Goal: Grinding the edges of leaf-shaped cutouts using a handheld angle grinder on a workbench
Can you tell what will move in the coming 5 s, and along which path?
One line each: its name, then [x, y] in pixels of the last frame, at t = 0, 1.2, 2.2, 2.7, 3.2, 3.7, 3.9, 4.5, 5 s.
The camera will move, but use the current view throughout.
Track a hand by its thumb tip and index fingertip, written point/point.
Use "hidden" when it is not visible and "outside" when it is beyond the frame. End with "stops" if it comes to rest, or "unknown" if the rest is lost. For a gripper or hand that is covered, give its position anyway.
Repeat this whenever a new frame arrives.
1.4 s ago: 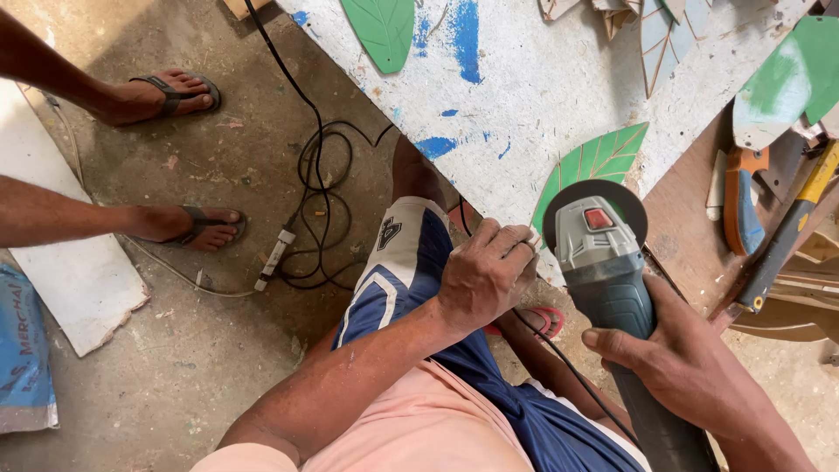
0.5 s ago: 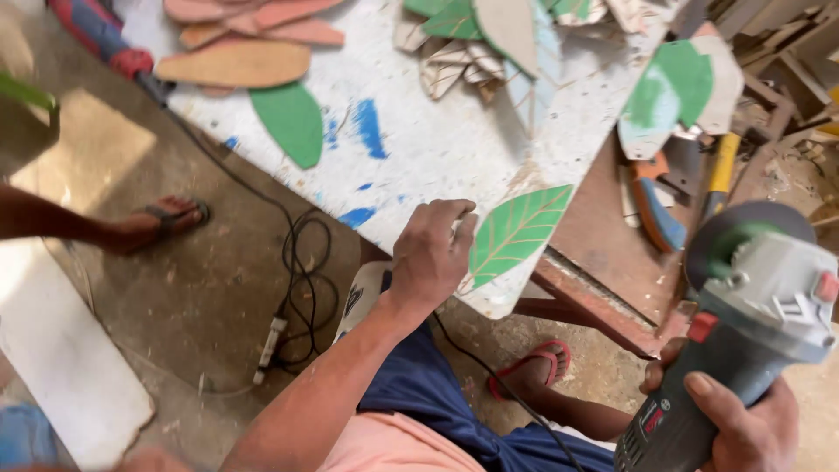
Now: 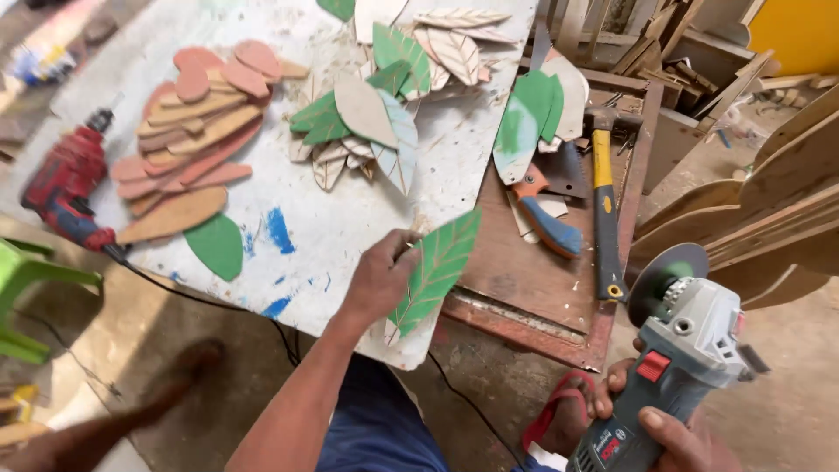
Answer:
angle grinder: [662, 378] [693, 358] [600, 353] [548, 364] [532, 375] [545, 380] [552, 378] [579, 373] [539, 385]
green leaf cutout with carved veins: [437, 269] [371, 94] stops
green and pale blue leaf cutout: [516, 136] [526, 132] [378, 267] [410, 237] [459, 235] [468, 284] [458, 303] [450, 275] [483, 272]
left hand: [418, 251]/[423, 244] [528, 164]/[520, 161] [356, 251]/[344, 234] [399, 218]/[396, 211] [453, 215]/[450, 194] [477, 268]/[484, 237] [473, 289]/[486, 255] [452, 241]/[473, 231] [489, 243]/[503, 233]
right hand: [649, 411]/[621, 381] [681, 400]/[648, 340] [594, 389]/[575, 331] [534, 411]/[520, 360] [516, 422]/[500, 380] [532, 427]/[513, 384] [542, 423]/[521, 371] [563, 425]/[547, 377] [523, 432]/[509, 383]

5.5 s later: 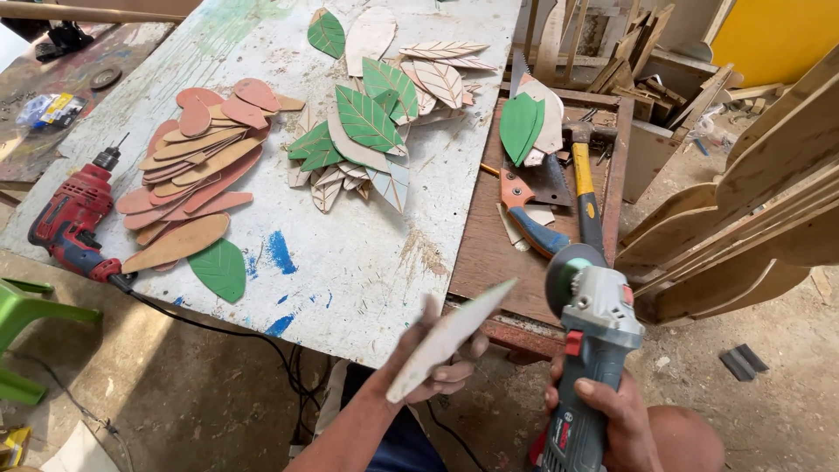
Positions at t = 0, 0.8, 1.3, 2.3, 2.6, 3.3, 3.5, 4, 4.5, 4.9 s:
angle grinder: [594, 350] [535, 365] [553, 363] [517, 381] [545, 369] [588, 355] [575, 356] [418, 259] [402, 202] [397, 224]
green and pale blue leaf cutout: [448, 338] [469, 222] [463, 303] [477, 255] [462, 318] [407, 305] [384, 285] [376, 281] [374, 267] [331, 273]
left hand: [426, 300]/[501, 312] [454, 218]/[457, 200] [460, 290]/[471, 257] [470, 254]/[485, 251] [476, 298]/[493, 294] [398, 303]/[418, 314] [377, 286]/[356, 268] [370, 326]/[365, 289] [389, 340]/[399, 269] [345, 317]/[330, 267]
right hand: [581, 384]/[564, 360] [520, 409]/[506, 372] [539, 403]/[526, 372] [502, 431]/[490, 389] [528, 414]/[516, 375] [576, 390]/[556, 371] [560, 396]/[552, 349] [403, 298]/[420, 259] [398, 240]/[410, 222] [385, 254]/[398, 225]

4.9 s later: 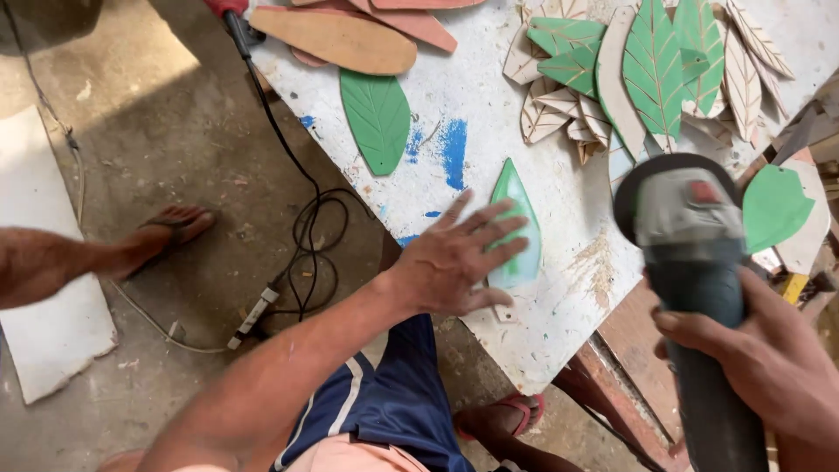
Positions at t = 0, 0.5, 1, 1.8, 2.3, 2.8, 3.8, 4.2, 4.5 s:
angle grinder: [695, 291] [584, 226] [575, 226] [572, 225] [575, 244] [577, 267] [573, 353] [567, 396] [577, 468]
left hand: [511, 308]/[530, 242] [491, 288]/[496, 234] [489, 289]/[494, 236] [489, 290]/[495, 237] [492, 291]/[495, 240] [491, 289]/[485, 242] [487, 277]/[481, 249] [489, 278]/[484, 246] [486, 265]/[490, 225]
right hand: [657, 315]/[674, 280] [557, 234]/[568, 222] [549, 234]/[563, 223] [549, 237]/[562, 228] [549, 255]/[565, 244] [551, 286]/[570, 271] [548, 380]/[568, 364] [541, 430]/[546, 404] outside/[568, 425]

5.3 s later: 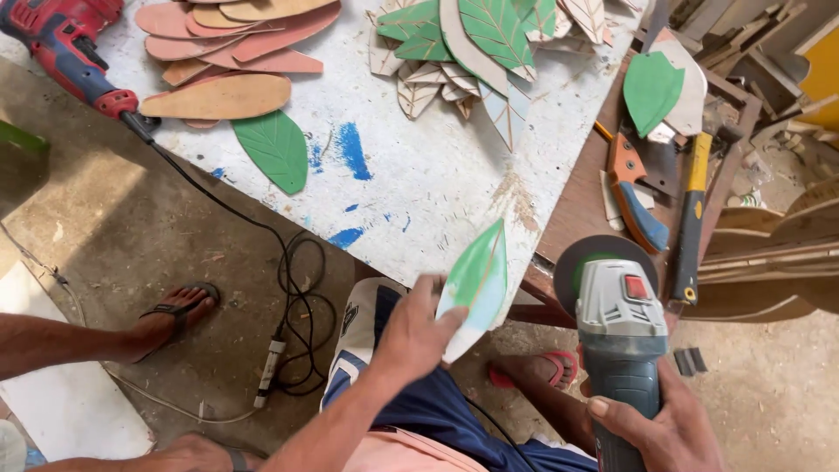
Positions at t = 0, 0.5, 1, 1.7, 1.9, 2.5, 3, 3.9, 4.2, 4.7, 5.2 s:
angle grinder: [621, 364] [548, 338] [535, 330] [537, 284] [575, 320] [533, 380] [524, 350] [537, 384] [531, 383] [522, 343] [523, 361]
green and pale blue leaf cutout: [475, 288] [464, 309] [465, 308] [463, 308] [467, 309] [468, 306] [467, 313] [485, 290] [486, 291] [480, 302] [455, 261]
left hand: [464, 306]/[452, 286] [445, 333]/[443, 335] [444, 333]/[437, 334] [440, 326]/[444, 322] [439, 331]/[438, 331] [444, 332]/[444, 325] [440, 336]/[431, 339] [452, 329]/[442, 338] [452, 328]/[434, 340] [449, 332]/[439, 344] [427, 317]/[417, 343]
right hand: [596, 401]/[606, 345] [539, 392]/[540, 393] [528, 381]/[530, 381] [517, 325]/[525, 296] [546, 357]/[552, 321] [516, 421]/[518, 375] [507, 390]/[519, 369] [519, 425]/[539, 379] [514, 424]/[524, 376] [502, 378]/[517, 348] [503, 404]/[514, 365]

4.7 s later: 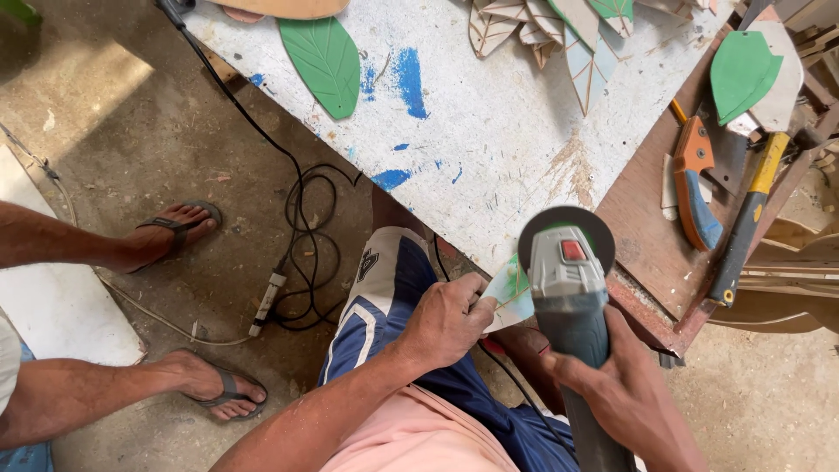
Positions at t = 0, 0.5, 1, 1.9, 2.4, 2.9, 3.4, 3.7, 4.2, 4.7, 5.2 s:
angle grinder: [572, 325] [575, 344] [537, 349] [659, 355] [603, 321] [583, 297] [572, 296] [582, 268] [596, 340] [590, 336] [587, 288]
green and pale blue leaf cutout: [520, 275] [503, 229] [506, 233] [491, 217] [515, 270] [515, 270] [513, 269] [515, 274] [511, 270] [510, 268] [516, 272]
left hand: [488, 301]/[475, 311] [470, 282]/[456, 307] [467, 281]/[445, 299] [471, 254]/[451, 265] [525, 308]/[531, 346] [526, 308]/[533, 343] [528, 307]/[530, 347] [533, 312]/[544, 341] [511, 292]/[502, 313] [510, 291]/[504, 309] [516, 292]/[509, 311]
right hand: [548, 357]/[562, 329] [549, 383]/[561, 346] [512, 387]/[525, 346] [625, 393]/[639, 351] [584, 367]/[577, 325] [573, 341]/[570, 309] [562, 336]/[558, 294] [557, 294]/[572, 283] [577, 385]/[578, 312] [573, 378]/[578, 292] [561, 317]/[575, 306]

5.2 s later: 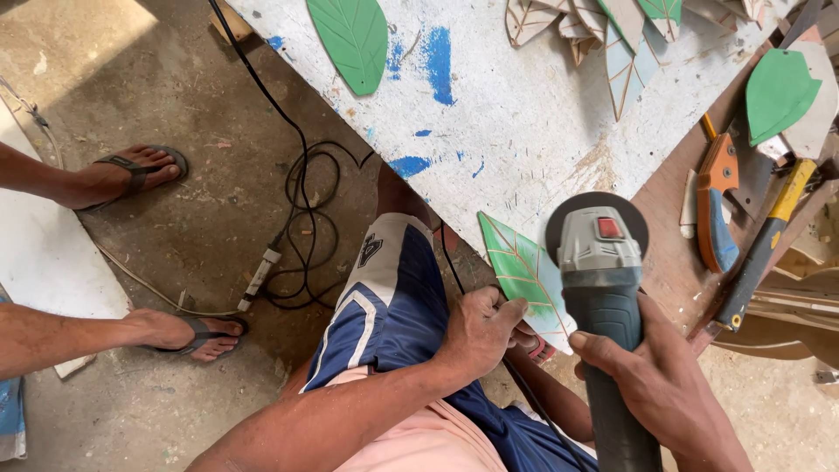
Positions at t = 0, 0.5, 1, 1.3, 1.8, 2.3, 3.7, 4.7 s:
angle grinder: [603, 307] [619, 391] [611, 379] [611, 346] [626, 385] [608, 372] outside [822, 424]
green and pale blue leaf cutout: [527, 281] [522, 276] [517, 278] [518, 279] [492, 248] [491, 248] [590, 108] [614, 5]
plain green leaf cutout: [779, 94] [779, 94] [779, 94] [779, 94] [779, 94] [779, 94] [779, 94] [828, 143]
left hand: [524, 300]/[515, 319] [519, 284]/[499, 307] [518, 289]/[502, 311] [518, 290]/[503, 311] [498, 259]/[483, 276] [494, 261]/[467, 285] [650, 112]/[671, 81] [821, 175]/[816, 122]
right hand: [573, 335]/[588, 323] [588, 427]/[596, 376] [587, 415]/[591, 376] [585, 373]/[601, 354] [604, 427]/[609, 359] [589, 412]/[596, 324] outside [810, 451]/[792, 385]

